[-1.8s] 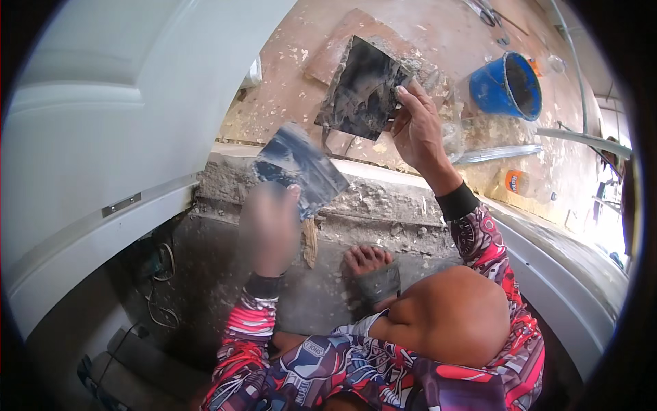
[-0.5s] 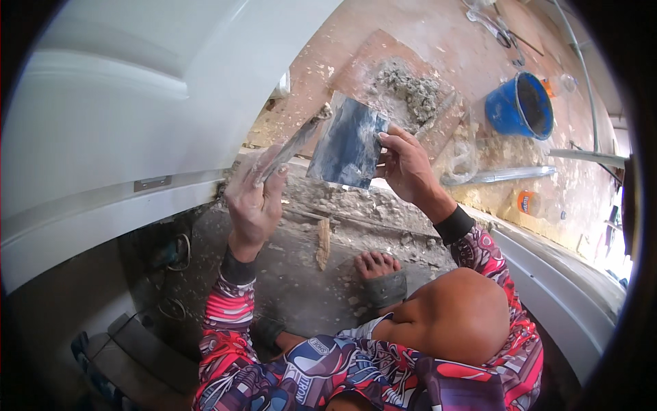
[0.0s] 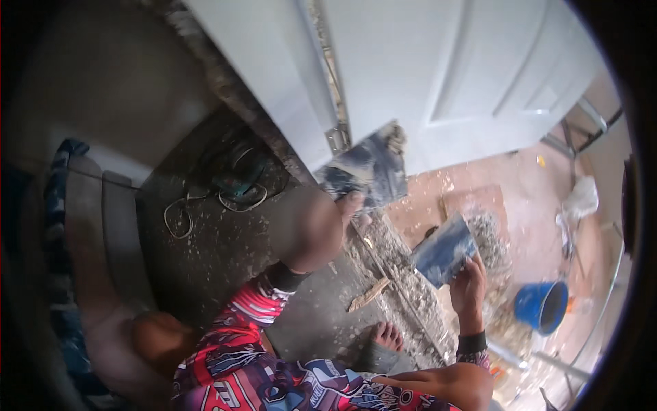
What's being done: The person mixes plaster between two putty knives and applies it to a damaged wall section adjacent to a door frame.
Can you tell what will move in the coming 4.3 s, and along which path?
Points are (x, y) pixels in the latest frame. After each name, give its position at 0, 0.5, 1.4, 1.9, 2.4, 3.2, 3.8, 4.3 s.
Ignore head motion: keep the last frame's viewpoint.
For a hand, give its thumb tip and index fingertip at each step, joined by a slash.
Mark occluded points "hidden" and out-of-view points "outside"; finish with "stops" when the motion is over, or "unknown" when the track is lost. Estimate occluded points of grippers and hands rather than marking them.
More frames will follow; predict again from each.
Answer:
rectangular steel putty knife: (366, 170) (233, 96) (233, 77) (226, 140) (249, 161) (240, 135) (232, 108) (228, 78)
rectangular steel putty knife: (445, 251) (444, 255) (444, 259) (445, 260) (452, 267) (468, 304) (478, 283) (479, 280)
left hand: (357, 198)/(361, 192) (249, 127)/(240, 125) (254, 108)/(241, 90) (233, 166)/(231, 157) (249, 179)/(249, 181) (244, 114)/(237, 115) (240, 137)/(233, 133) (235, 105)/(229, 106)
right hand: (467, 259)/(465, 249) (469, 266)/(467, 256) (470, 268)/(470, 261) (470, 271)/(469, 267) (480, 281)/(473, 268) (490, 330)/(491, 319) (498, 309)/(493, 296) (497, 307)/(491, 293)

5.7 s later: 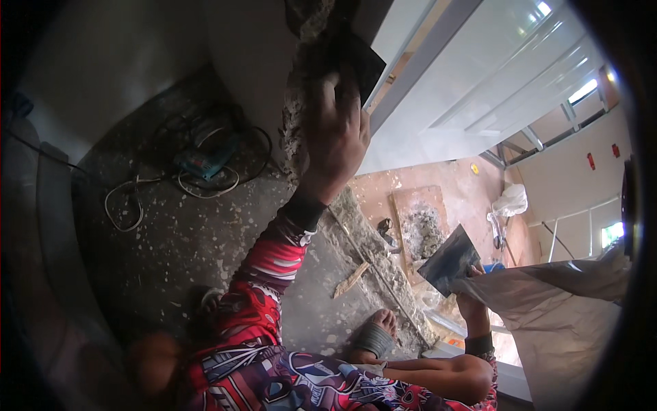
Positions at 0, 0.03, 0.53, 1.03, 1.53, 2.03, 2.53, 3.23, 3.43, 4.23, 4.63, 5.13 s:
rectangular steel putty knife: (357, 68) (357, 69) (330, 64) (329, 69) (314, 76) (322, 89) (342, 172) (392, 236) (399, 215) (416, 216) (416, 222) (425, 229)
rectangular steel putty knife: (449, 260) (448, 259) (447, 258) (448, 261) (440, 257) (442, 256) (411, 237) (426, 233) (447, 222) (448, 230) (448, 249) (428, 281)
left hand: (353, 105)/(354, 74) (353, 107)/(356, 76) (335, 107)/(335, 87) (325, 102)/(326, 93) (307, 104)/(306, 97) (310, 125)/(310, 117) (336, 194)/(337, 195) (383, 244)/(390, 237) (390, 224)/(392, 219) (418, 213)/(419, 220) (416, 211)/(416, 218) (421, 225)/(424, 226)
right hand: (390, 306)/(395, 301) (397, 302)/(402, 296) (473, 267)/(468, 257) (465, 275)/(465, 265) (466, 267)/(459, 257) (465, 265)/(460, 256) (436, 248)/(431, 237) (443, 242)/(439, 240) (463, 233)/(460, 229) (455, 238)/(452, 233) (455, 258)/(452, 254) (434, 288)/(433, 285)

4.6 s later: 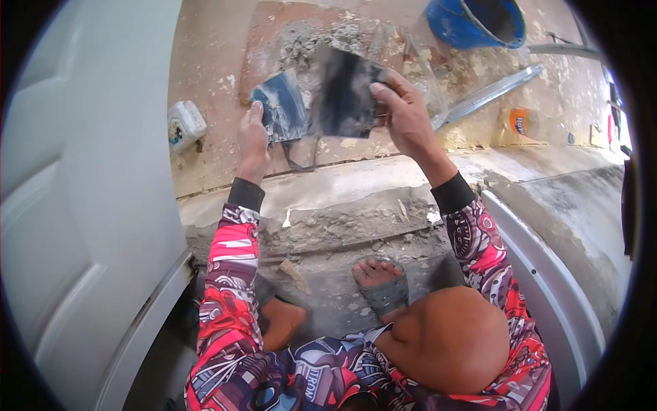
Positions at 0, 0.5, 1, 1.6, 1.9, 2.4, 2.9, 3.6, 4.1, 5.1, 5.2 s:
rectangular steel putty knife: (280, 107) (311, 72) (308, 55) (322, 72) (321, 83) (311, 73) (336, 79) (291, 49) (266, 35) (282, 70) (273, 69)
rectangular steel putty knife: (346, 94) (397, 115) (384, 114) (386, 111) (388, 110) (381, 103) (367, 53) (370, 57) (375, 66) (353, 83) (363, 78)
left hand: (261, 103)/(272, 106) (297, 81)/(304, 70) (289, 63)/(303, 50) (311, 81)/(312, 79) (317, 91)/(314, 89) (308, 80)/(309, 71) (298, 90)/(326, 63) unknown
right hand: (376, 89)/(365, 86) (415, 116)/(412, 109) (403, 115)/(399, 111) (404, 111)/(400, 107) (405, 112)/(401, 107) (398, 104)/(393, 98) (376, 71)/(374, 65) (395, 64)/(392, 57) (404, 72)/(401, 65) (386, 77)/(375, 65) (393, 76)/(385, 68)

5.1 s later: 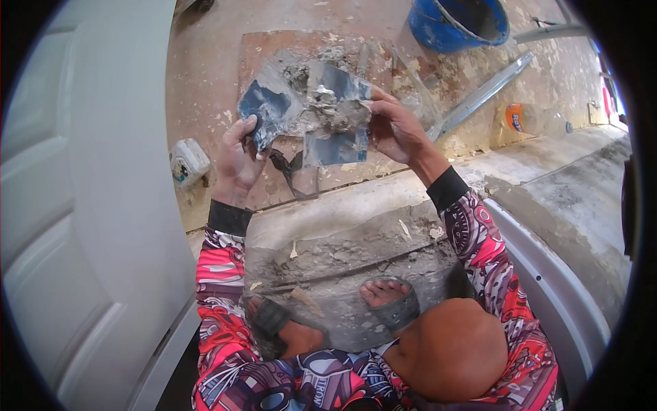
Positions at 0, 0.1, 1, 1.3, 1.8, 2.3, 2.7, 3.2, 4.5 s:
rectangular steel putty knife: (269, 107) (260, 107) (293, 108) (262, 102) (302, 136) (272, 137) (284, 130) (281, 93) (234, 113)
rectangular steel putty knife: (337, 113) (347, 106) (334, 85) (346, 105) (338, 102) (348, 109) (322, 104) (315, 127) (336, 129)
left hand: (250, 119)/(256, 118) (240, 117)/(247, 116) (286, 148)/(285, 150) (265, 130)/(274, 140) (302, 146)/(301, 137) (250, 131)/(263, 128) (285, 120)/(304, 124) (274, 106)/(292, 107) (233, 143)/(238, 132)
right hand: (368, 102)/(357, 91) (375, 99)/(367, 92) (365, 77)/(358, 72) (372, 101)/(366, 94) (366, 94)/(360, 87) (377, 100)/(369, 93) (351, 94)/(341, 88) (349, 117)/(336, 109) (361, 133)/(348, 112)

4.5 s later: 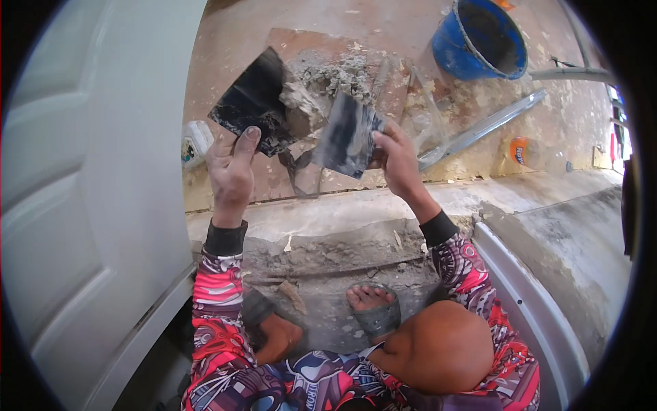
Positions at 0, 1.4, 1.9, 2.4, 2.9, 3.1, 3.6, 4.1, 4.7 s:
rectangular steel putty knife: (257, 103) (168, 182) (193, 306) (210, 318) (215, 359) (212, 352) (213, 348) (200, 340) (207, 367)
rectangular steel putty knife: (348, 135) (285, 143) (242, 221) (208, 293) (219, 344) (216, 334) (226, 324) (221, 327) (220, 338)
left hand: (251, 132)/(257, 122) (179, 211)/(183, 208) (204, 307)/(192, 301) (214, 328)/(205, 320) (221, 366)/(222, 363) (221, 363)/(224, 357) (219, 356)/(219, 350) (210, 348)/(210, 345) (212, 370)/(201, 371)
right hand: (371, 141)/(362, 120) (317, 136)/(300, 121) (276, 227)/(260, 208) (227, 299)/(207, 278) (213, 349)/(203, 331) (214, 335)/(208, 327) (227, 324)/(219, 316) (225, 330)/(218, 323) (226, 340)/(214, 332)

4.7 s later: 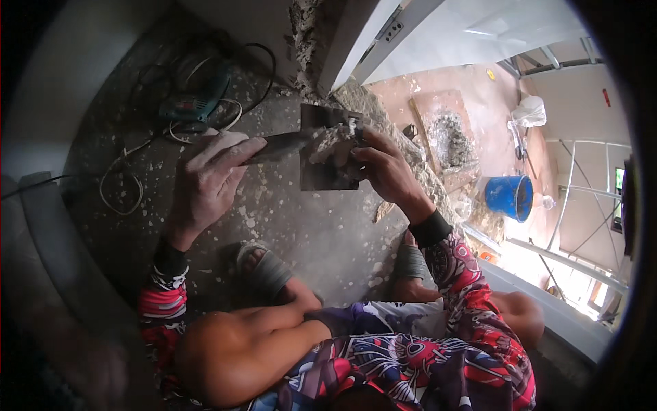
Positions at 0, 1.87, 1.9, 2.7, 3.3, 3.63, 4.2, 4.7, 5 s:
rectangular steel putty knife: (277, 146) (306, 16) (306, 17) (279, 44) (287, 50) (287, 49) (287, 26) (268, 64) (284, 132)
rectangular steel putty knife: (331, 147) (334, 154) (334, 154) (346, 149) (354, 149) (353, 147) (344, 149) (338, 136) (340, 126)
left hand: (242, 164)/(256, 138) (280, 33)/(269, 38) (280, 34)/(270, 39) (274, 66)/(269, 80) (284, 66)/(269, 84) (280, 71)/(266, 85) (275, 45)/(253, 59) (247, 90)/(238, 94) (245, 159)/(271, 126)
right hand: (358, 155)/(346, 134) (358, 153)/(352, 142) (358, 153)/(352, 142) (371, 149)/(369, 144) (375, 151)/(373, 144) (376, 149)/(373, 142) (366, 150)/(366, 144) (362, 143)/(356, 130) (367, 135)/(352, 113)

